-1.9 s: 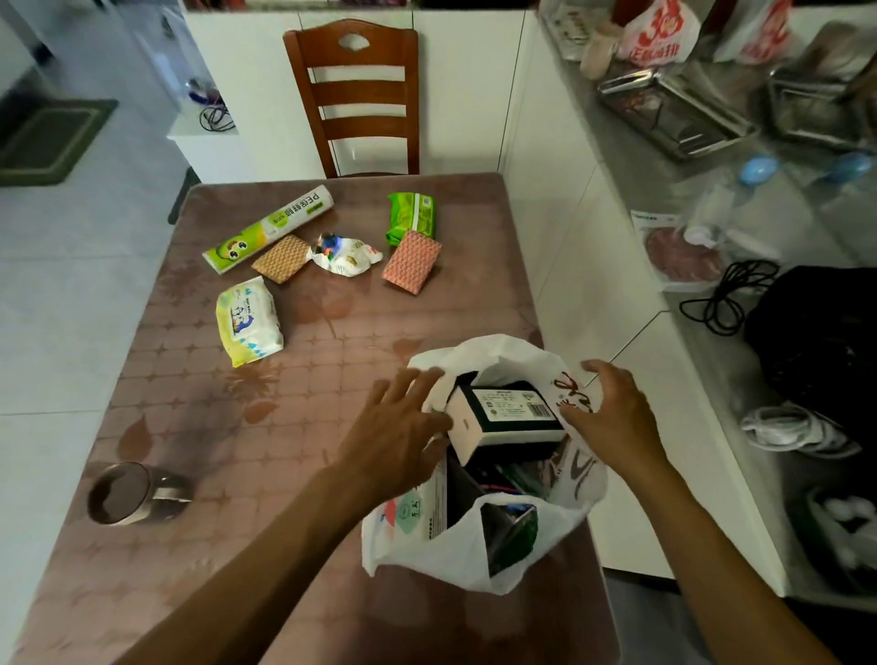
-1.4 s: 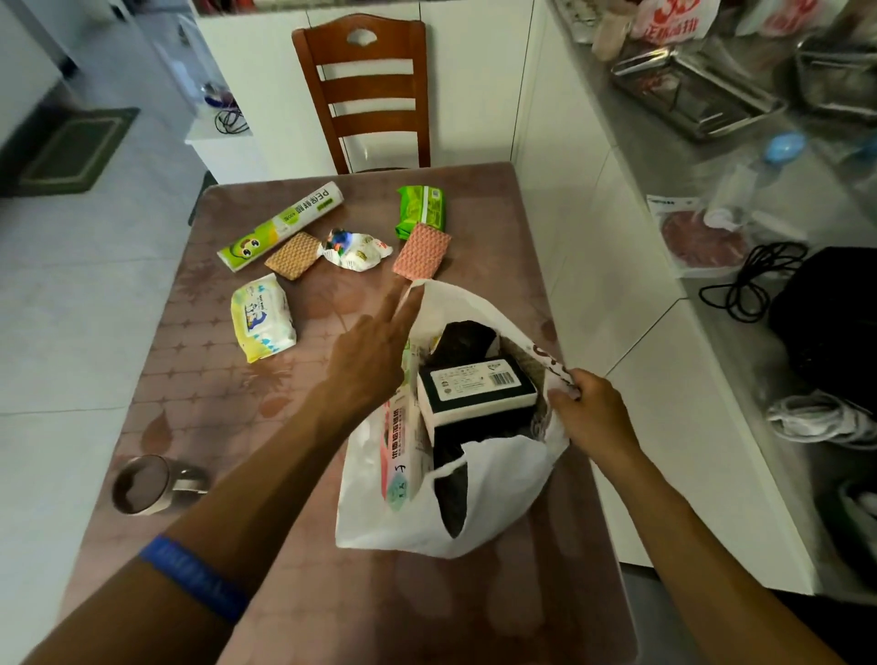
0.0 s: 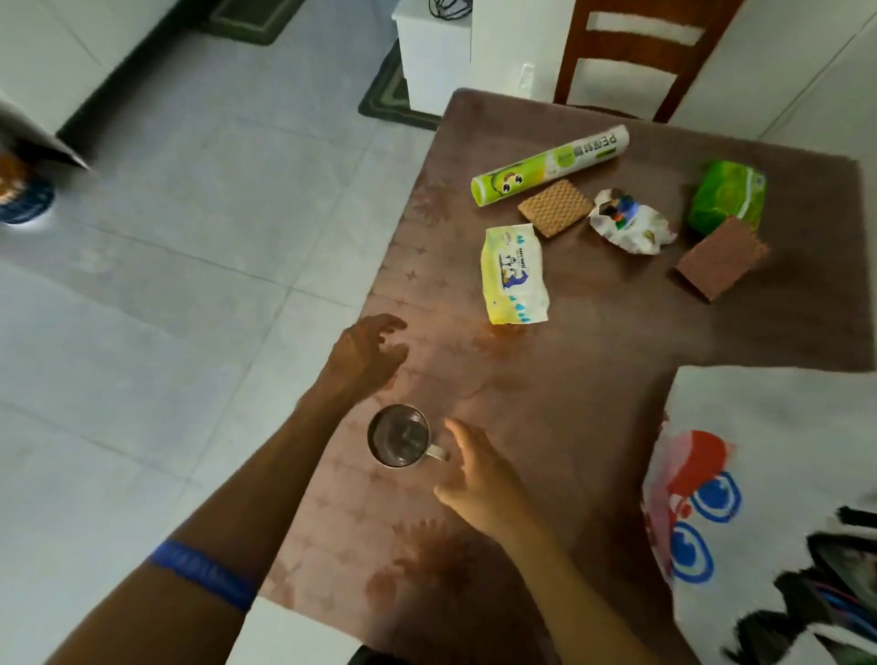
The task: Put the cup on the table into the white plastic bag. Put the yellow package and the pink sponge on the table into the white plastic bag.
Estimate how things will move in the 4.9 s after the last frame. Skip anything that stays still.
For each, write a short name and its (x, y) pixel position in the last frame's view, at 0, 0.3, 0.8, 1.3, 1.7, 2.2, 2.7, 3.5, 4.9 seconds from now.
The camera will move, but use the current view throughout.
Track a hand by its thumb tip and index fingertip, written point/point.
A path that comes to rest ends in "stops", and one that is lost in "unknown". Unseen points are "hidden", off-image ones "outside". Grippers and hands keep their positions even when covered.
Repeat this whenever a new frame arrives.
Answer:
white plastic bag: (767, 507) (767, 507) (767, 507) (722, 493) (741, 484) (741, 484) (741, 484) (741, 484) (719, 485)
metal cup: (399, 436) (439, 421) outside outside (864, 584) stops
yellow and white wipes package: (514, 274) (514, 274) (514, 274) (514, 274) (514, 274) (510, 251) (517, 267) (539, 386) outside
pink sponge: (721, 258) (721, 258) (721, 258) (721, 258) (721, 258) (721, 258) (723, 254) (789, 362) (784, 580)
left hand: (408, 345)/(405, 326) (401, 339)/(403, 325) (707, 436)/(727, 429) (815, 548)/(825, 463) (673, 395)/(678, 369) (569, 280)/(540, 234) (558, 288)/(553, 235) (573, 418)/(564, 358) (842, 553)/(834, 480)
right hand: (436, 482)/(445, 429) (485, 425)/(487, 437) outside outside (809, 411)/(781, 387) (644, 271)/(651, 258) (682, 254)/(730, 270) outside outside

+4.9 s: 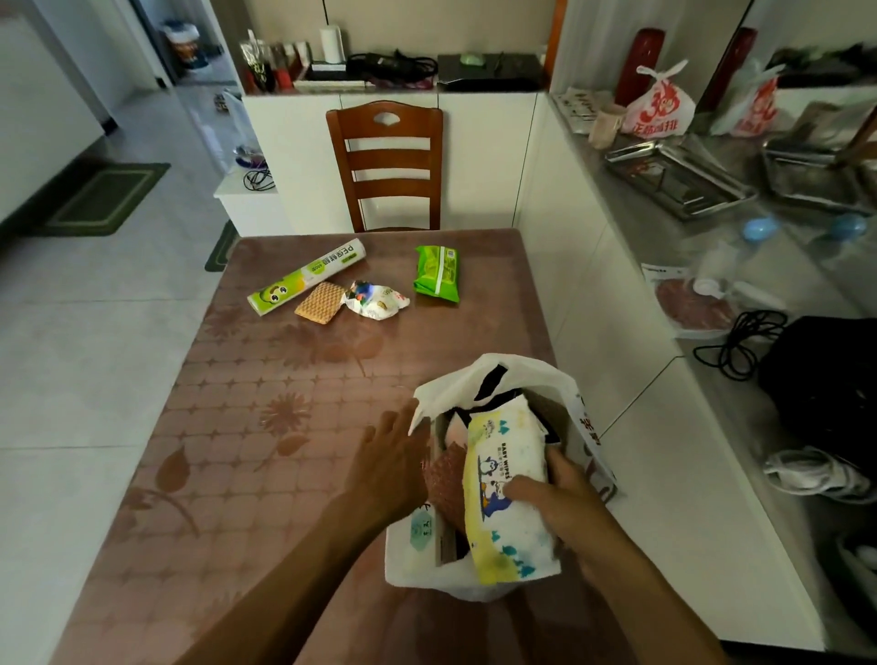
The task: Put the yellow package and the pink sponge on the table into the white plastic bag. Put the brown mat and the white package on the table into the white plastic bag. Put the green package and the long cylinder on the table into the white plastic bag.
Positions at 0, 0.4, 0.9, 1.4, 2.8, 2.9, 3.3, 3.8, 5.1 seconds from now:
white plastic bag: (493, 473) (514, 482) (488, 480) (505, 468) stops
yellow and white wipes package: (508, 490) (445, 427) (428, 422) stops
brown woven mat: (321, 303) (321, 303) (321, 303) (321, 303) (324, 334) (328, 329) (507, 457) (524, 498) (524, 498)
crumpled white package: (375, 300) (375, 300) (375, 300) (375, 300) (390, 274) (430, 246) (594, 411) (566, 441) hidden
left hand: (438, 461)/(435, 418) (423, 428)/(431, 358) (408, 381)/(426, 368) (318, 318)/(309, 285) (298, 324)/(304, 336) (295, 322)/(303, 332) (459, 487)/(471, 466) (435, 399)/(470, 363) (330, 302)/(317, 276)
right hand: (495, 491)/(508, 456) (447, 432)/(461, 420) (492, 335)/(483, 339) (349, 280)/(361, 261) (401, 278)/(401, 271) (431, 265)/(431, 246) (594, 414)/(584, 389) (555, 460)/(557, 431) (388, 253)/(398, 230)

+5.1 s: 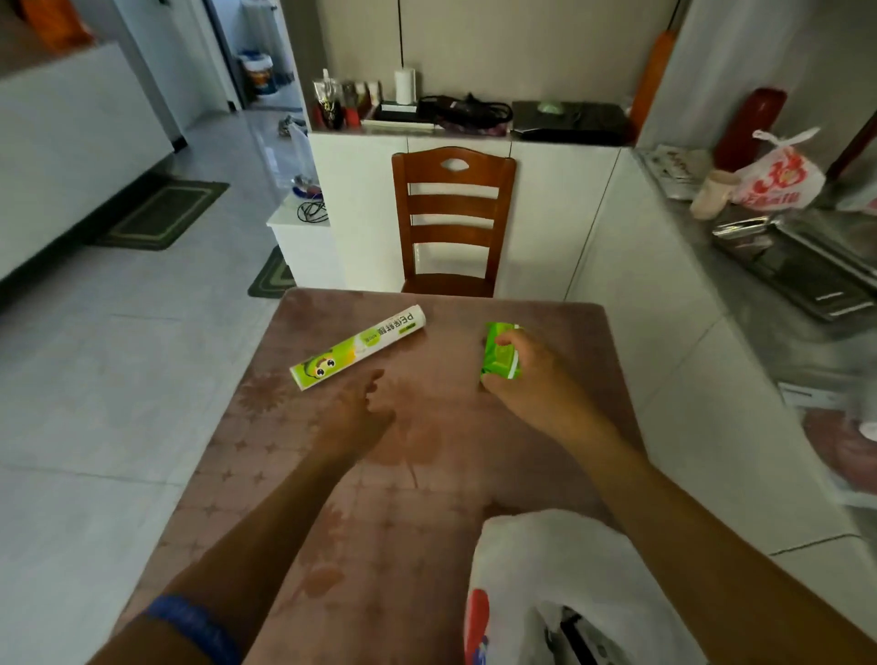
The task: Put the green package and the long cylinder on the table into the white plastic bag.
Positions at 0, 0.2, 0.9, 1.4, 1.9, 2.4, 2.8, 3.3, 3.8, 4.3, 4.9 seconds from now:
white plastic bag: (569, 590) (569, 590) (569, 590) (569, 590) (569, 590) (569, 590) (569, 590) (560, 597) (575, 584) (578, 583) (571, 569)
green package: (502, 351) (504, 353) (457, 427) (451, 418) (443, 459) outside outside outside stops
long green and white plastic wrap roll: (358, 347) (358, 347) (359, 345) (367, 364) (363, 507) (371, 654) (359, 656) outside outside outside outside
left hand: (393, 413)/(379, 373) (407, 452)/(384, 410) (341, 384)/(330, 354) (348, 402)/(329, 374) (382, 588)/(351, 568) outside outside outside outside outside outside
right hand: (481, 374)/(494, 340) (472, 380)/(498, 343) (448, 452)/(453, 397) (433, 461)/(444, 391) (458, 474)/(449, 422) outside outside outside/(718, 621) (780, 604)/(717, 530) outside/(658, 611) (688, 634)/(676, 526)

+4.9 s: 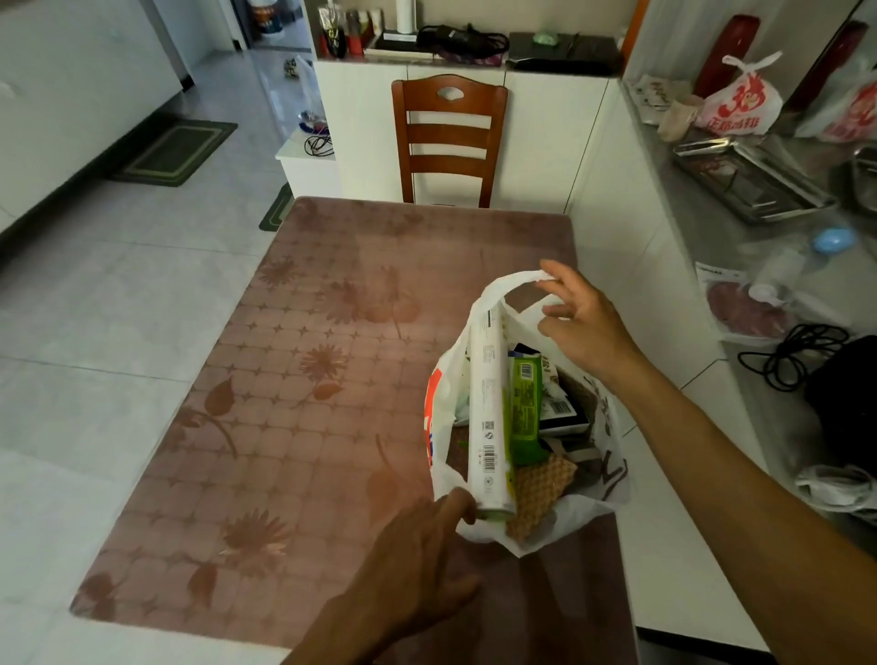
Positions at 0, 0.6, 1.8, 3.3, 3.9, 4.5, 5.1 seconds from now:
white plastic bag: (523, 418) (516, 419) (507, 463) (490, 419) (411, 352) (429, 353) (424, 348)
left hand: (486, 572)/(477, 518) (499, 522)/(476, 517) (590, 329)/(592, 276) (428, 222)/(424, 233) (228, 205)/(232, 212) (296, 246)/(302, 232) (294, 242)/(298, 198)
right hand: (539, 322)/(540, 264) (533, 531)/(555, 495) (563, 498)/(595, 520) (581, 453)/(593, 431) (489, 229)/(495, 193) (491, 287)/(495, 292) (495, 257)/(495, 245)

